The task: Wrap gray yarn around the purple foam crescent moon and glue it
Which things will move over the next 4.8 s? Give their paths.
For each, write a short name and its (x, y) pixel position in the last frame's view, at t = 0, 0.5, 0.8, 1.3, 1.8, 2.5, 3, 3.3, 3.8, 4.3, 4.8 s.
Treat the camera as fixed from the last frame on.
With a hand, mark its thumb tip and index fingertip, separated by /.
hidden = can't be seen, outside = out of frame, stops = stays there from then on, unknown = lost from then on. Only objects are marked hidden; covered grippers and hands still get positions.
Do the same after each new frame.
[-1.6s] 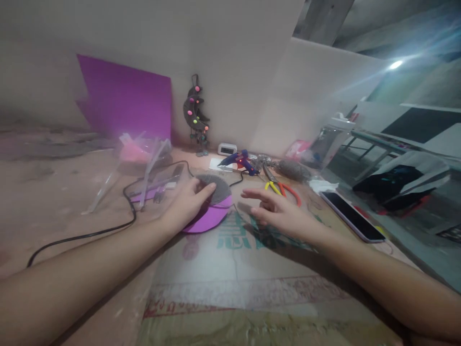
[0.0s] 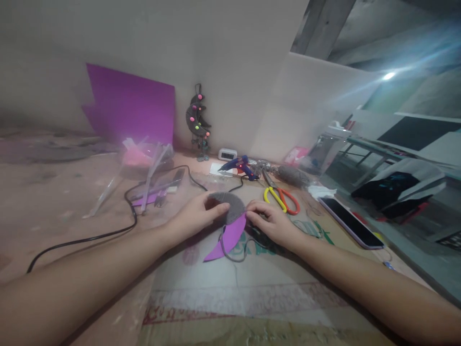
purple foam crescent moon partly wrapped in gray yarn: (236, 216) (231, 204) (230, 203) (231, 204) (232, 204) (231, 205) (228, 198) stops
gray yarn strand: (235, 259) (234, 251) (234, 251) (234, 252) (233, 251) stops
blue hot glue gun: (240, 165) (240, 165) (240, 165) (240, 165) (240, 165) (239, 162) (268, 168) (259, 206) (256, 214) stops
left hand: (230, 205)/(232, 203) (224, 197)/(221, 212) (223, 194)/(218, 211) (225, 197)/(220, 212) (225, 198)/(219, 214) (225, 198)/(220, 214) (222, 192)/(218, 206) (219, 191)/(218, 198) (219, 192)/(217, 199) (219, 193)/(220, 197) (220, 194)/(221, 197)
right hand: (246, 213)/(248, 222) (250, 205)/(245, 209) (250, 207)/(245, 206) (269, 191)/(264, 186) (266, 192)/(261, 182) (243, 170)/(242, 165) (258, 177)/(257, 175) (254, 214)/(257, 213) (250, 221)/(254, 220) stops

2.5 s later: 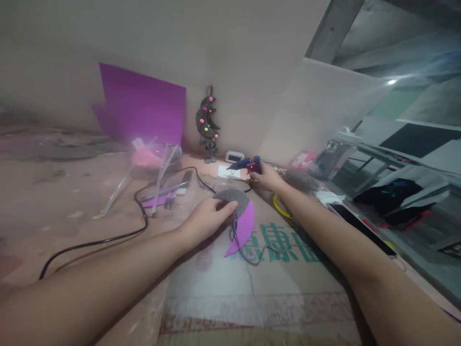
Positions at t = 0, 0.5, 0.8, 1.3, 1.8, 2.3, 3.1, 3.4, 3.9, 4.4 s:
purple foam crescent moon partly wrapped in gray yarn: (244, 210) (241, 203) stops
blue hot glue gun: (249, 165) (288, 174) (279, 214) (275, 222) (273, 222) (272, 224) (273, 224) (274, 222) (276, 220) (278, 215)
left hand: (238, 202)/(232, 219) (235, 197)/(230, 211) (232, 195)/(230, 202) (231, 196)/(228, 203) (232, 197)/(232, 201) stops
right hand: (252, 174)/(250, 169) (273, 182)/(270, 180) (268, 220)/(270, 218) (263, 227)/(266, 226) (261, 229)/(266, 224) (260, 229)/(266, 226) (261, 228)/(267, 225) (262, 227)/(269, 226) (263, 224)/(270, 223) (265, 219)/(275, 220)

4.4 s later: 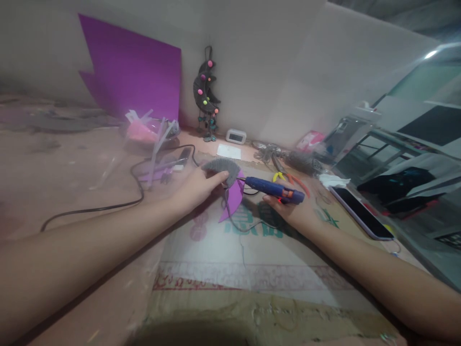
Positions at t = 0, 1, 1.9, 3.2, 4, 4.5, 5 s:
left hand: (229, 173)/(228, 177) (228, 171)/(222, 184) (228, 170)/(223, 183) (228, 171)/(222, 184) (229, 172)/(225, 183) stops
right hand: (261, 196)/(272, 198) (264, 196)/(263, 193) (265, 196)/(267, 186) (261, 202)/(265, 196) (265, 199)/(269, 192) stops

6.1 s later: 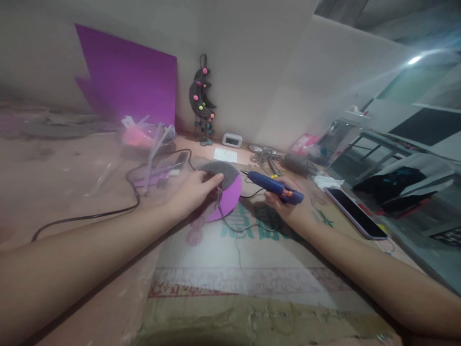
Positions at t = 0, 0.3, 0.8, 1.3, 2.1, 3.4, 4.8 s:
purple foam crescent moon partly wrapped in gray yarn: (230, 185) (232, 187) (232, 187) (233, 188) (234, 196) (229, 185) (230, 192)
gray yarn strand: (231, 229) (233, 230) (232, 229) (231, 229) (229, 231) (228, 224) (249, 189)
blue hot glue gun: (276, 187) (281, 177) (255, 150) (250, 152) stops
left hand: (225, 175)/(220, 187) (226, 175)/(220, 185) (227, 178)/(221, 187) (227, 178)/(222, 186) (232, 184)/(223, 194) (223, 173)/(217, 184) (227, 179)/(219, 191)
right hand: (264, 193)/(268, 187) (272, 181)/(267, 186) (249, 157)/(251, 152) (257, 148)/(261, 143) (250, 192)/(245, 190) (241, 196)/(238, 197) (256, 184)/(257, 190)

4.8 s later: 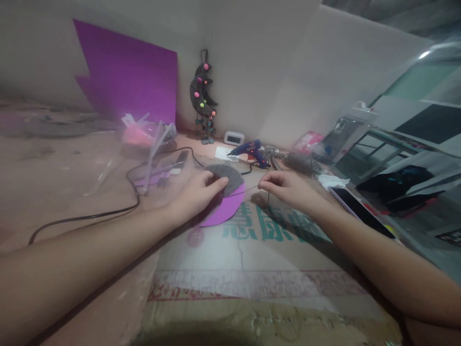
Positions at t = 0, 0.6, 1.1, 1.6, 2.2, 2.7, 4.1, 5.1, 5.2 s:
purple foam crescent moon partly wrapped in gray yarn: (232, 192) (234, 197) (234, 199) (236, 203) (238, 203) (238, 203) (237, 200) stops
gray yarn strand: (252, 188) (245, 194) (248, 195) (248, 196) (251, 199) (250, 200) (251, 193) stops
left hand: (230, 179)/(221, 191) (233, 183)/(223, 196) (234, 185)/(224, 197) (235, 189)/(229, 200) (238, 189)/(229, 203) (241, 200)/(235, 205) (237, 187)/(224, 198) unknown
right hand: (259, 183)/(260, 190) (252, 191)/(246, 177) (252, 191)/(253, 195) (250, 192)/(251, 195) (249, 194)/(253, 202) (248, 195)/(252, 204) (250, 193)/(252, 198) (246, 200)/(246, 209) (245, 201)/(246, 210)

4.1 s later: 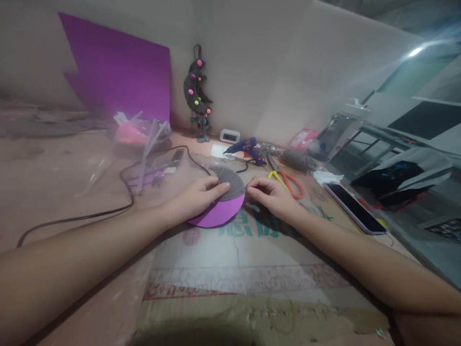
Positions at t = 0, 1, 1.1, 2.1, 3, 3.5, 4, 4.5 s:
right hand: (245, 190)/(247, 195) (241, 198)/(241, 206) (241, 198)/(242, 207) (245, 191)/(251, 210) (248, 188)/(254, 206) (255, 182)/(251, 182) (257, 188)/(255, 188) (248, 186)/(242, 187)

